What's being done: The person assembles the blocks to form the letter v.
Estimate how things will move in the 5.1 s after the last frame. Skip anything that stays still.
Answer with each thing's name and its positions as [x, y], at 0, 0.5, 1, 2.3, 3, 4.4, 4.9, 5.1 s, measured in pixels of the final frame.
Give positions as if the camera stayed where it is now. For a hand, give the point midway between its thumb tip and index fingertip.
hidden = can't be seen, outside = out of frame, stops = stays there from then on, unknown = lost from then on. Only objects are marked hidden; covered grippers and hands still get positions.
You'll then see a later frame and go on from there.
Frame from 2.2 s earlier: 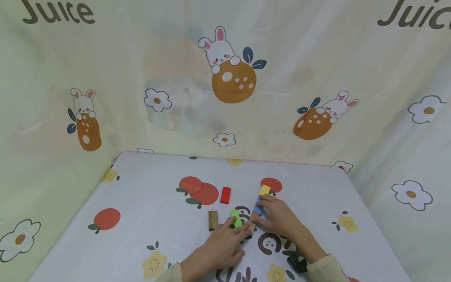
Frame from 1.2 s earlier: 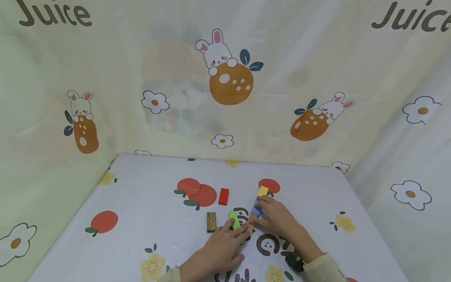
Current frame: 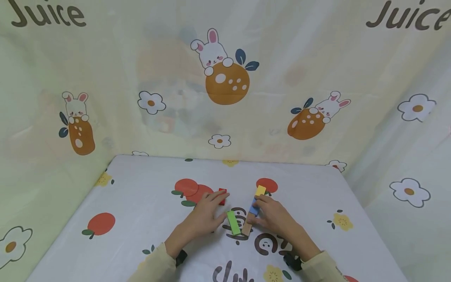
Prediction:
left hand: [235, 202] [229, 195] [228, 193] [228, 196] [227, 197] [230, 199] stops

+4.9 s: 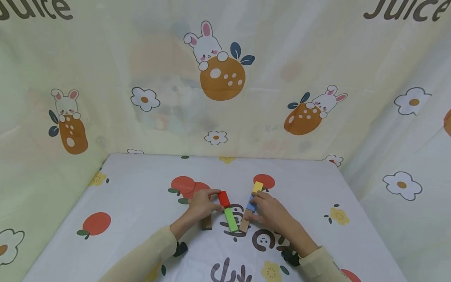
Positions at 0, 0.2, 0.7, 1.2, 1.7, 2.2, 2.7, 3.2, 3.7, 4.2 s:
left hand: [230, 197] [230, 197] [230, 198] [230, 198] [230, 198] [230, 198] [230, 198] [229, 197] [226, 196] [218, 205]

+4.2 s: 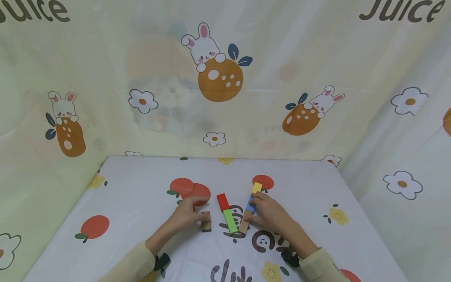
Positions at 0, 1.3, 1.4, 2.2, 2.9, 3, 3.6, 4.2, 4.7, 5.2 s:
dark brown wooden block: [206, 222] [206, 222] [206, 222] [205, 221] [204, 216] [204, 214] [203, 205] [205, 197] [207, 193] [210, 190]
left hand: [217, 207] [212, 220] [212, 220] [212, 219] [210, 216] [210, 213] [210, 204] [212, 196] [213, 192] [216, 189]

